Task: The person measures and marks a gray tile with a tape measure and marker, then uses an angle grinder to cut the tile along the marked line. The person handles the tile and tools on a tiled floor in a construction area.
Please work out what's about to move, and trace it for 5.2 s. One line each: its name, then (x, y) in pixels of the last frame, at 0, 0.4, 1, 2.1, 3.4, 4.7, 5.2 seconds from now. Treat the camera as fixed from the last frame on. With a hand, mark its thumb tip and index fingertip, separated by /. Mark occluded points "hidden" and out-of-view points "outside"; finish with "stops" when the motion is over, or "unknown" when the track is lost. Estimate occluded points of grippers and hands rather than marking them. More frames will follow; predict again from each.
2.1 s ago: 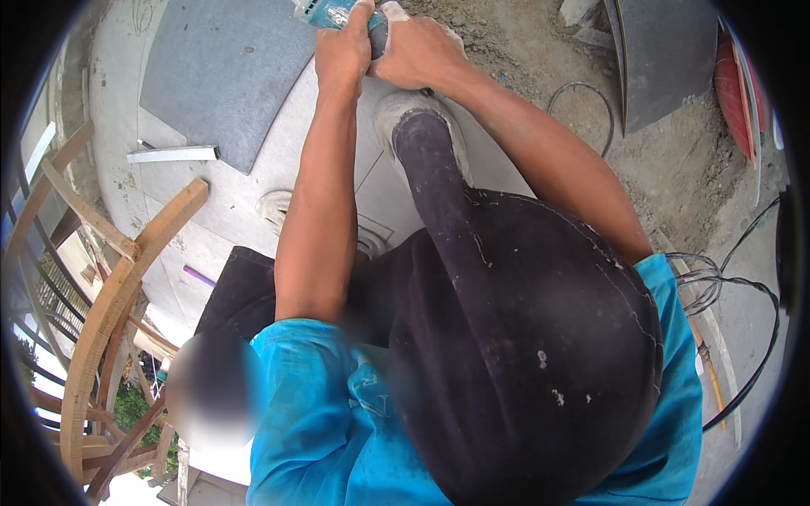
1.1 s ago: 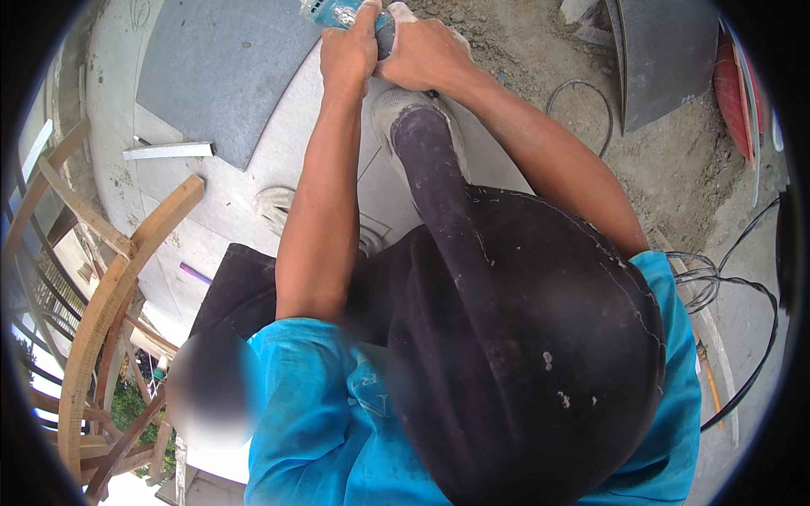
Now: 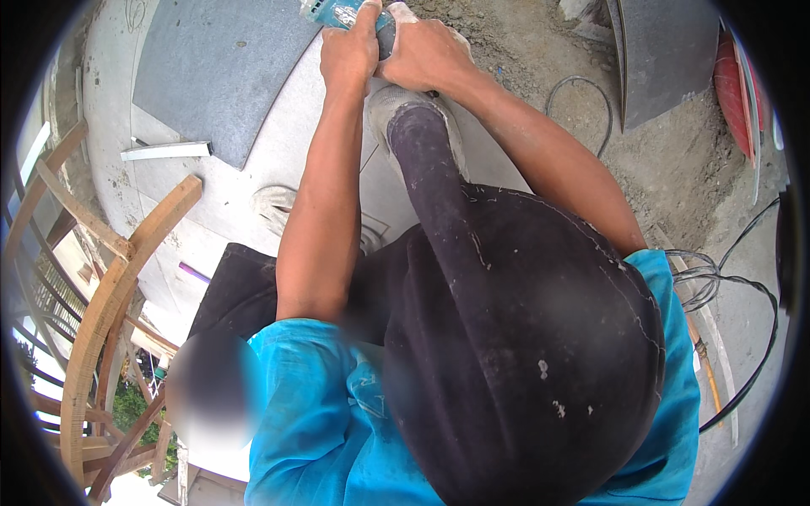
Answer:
teal angle grinder with yellow disc: (351, 16) (352, 17) (358, 9) outside outside outside outside
large gray notched tile: (223, 59) (223, 59) (223, 59) (223, 59) (223, 59) (257, 45) (291, 51)
silver metal straightedge: (166, 151) (166, 151) (166, 151) (166, 151) (152, 159) (195, 153) (214, 160)
black marker with white end: (139, 140) (139, 140) (139, 140) (139, 140) (139, 140) (187, 139) (210, 143)
left hand: (370, 1)/(368, 32) (373, 2)/(370, 30) (378, 8)/(352, 21) (354, 44)/(345, 31) (166, 145)/(164, 161) (217, 144)/(215, 153) (243, 152)/(241, 161)
right hand: (384, 54)/(403, 41) (380, 48)/(402, 28) (386, 57)/(405, 8) outside outside outside outside

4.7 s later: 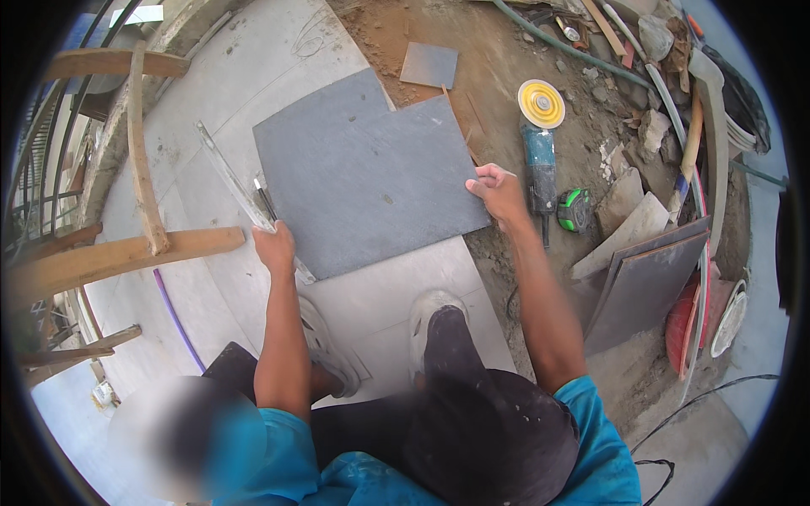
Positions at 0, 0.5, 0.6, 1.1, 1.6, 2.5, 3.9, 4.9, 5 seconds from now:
large gray notched tile: (364, 176) (379, 198) stops
silver metal straightedge: (253, 211) (265, 233) (262, 235) (370, 173) (332, 179) (308, 170) (397, 130) (400, 137) (406, 135)
black marker with white end: (265, 200) (281, 223) (277, 226) (429, 162) (420, 260) (426, 92) (437, 206) (472, 201) (486, 192)
small translucent marker cap: hidden hidden hidden (418, 209) (423, 168) (430, 102) hidden hidden hidden
left hand: (277, 222)/(267, 225) (294, 248)/(284, 252) (292, 249)/(283, 252) (400, 212)/(393, 218) (349, 194)/(352, 195) (333, 195)/(333, 202) (415, 142)/(382, 131) (415, 144)/(377, 138) (422, 151)/(387, 143)
right hand: (469, 186)/(472, 177) (488, 210)/(496, 199) (493, 212)/(502, 199) (418, 179)/(416, 184) (437, 256)/(425, 243) (418, 67)/(410, 67) (421, 227)/(435, 208) (442, 216)/(454, 212) (454, 209)/(460, 208)

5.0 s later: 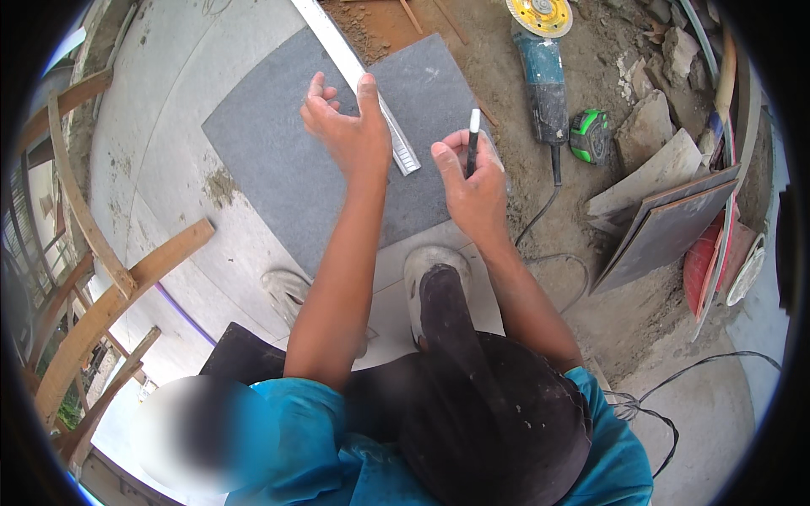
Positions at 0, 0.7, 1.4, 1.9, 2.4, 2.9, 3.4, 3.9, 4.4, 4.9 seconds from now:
black marker with white end: (472, 143) (626, 138) (433, 205) (412, 140) (413, 145) (412, 146) (413, 145) (403, 21) (372, 13) (391, 11)
small translucent marker cap: hidden (408, 223) (406, 202) (404, 201) (402, 202) (402, 201) (404, 202) (449, 35) (412, 19) (428, 19)
left hand: (380, 85)/(335, 82) (411, 226)/(415, 233) (399, 219)/(409, 185) (330, 45)/(302, 20) (339, 45)/(316, 22) (337, 46)/(313, 24) (338, 45)/(313, 25) (340, 45)/(316, 25) (340, 42)/(311, 14) (338, 38)/(314, 3)
right hand: (435, 154)/(444, 149) (628, 123)/(597, 142) (437, 220)/(452, 203) (388, 164)/(395, 132) (392, 164)/(394, 138) (392, 165)/(395, 136) (395, 164)/(398, 135) (388, 18)/(387, 5) (371, 8)/(372, 8) (379, 5)/(377, 6)

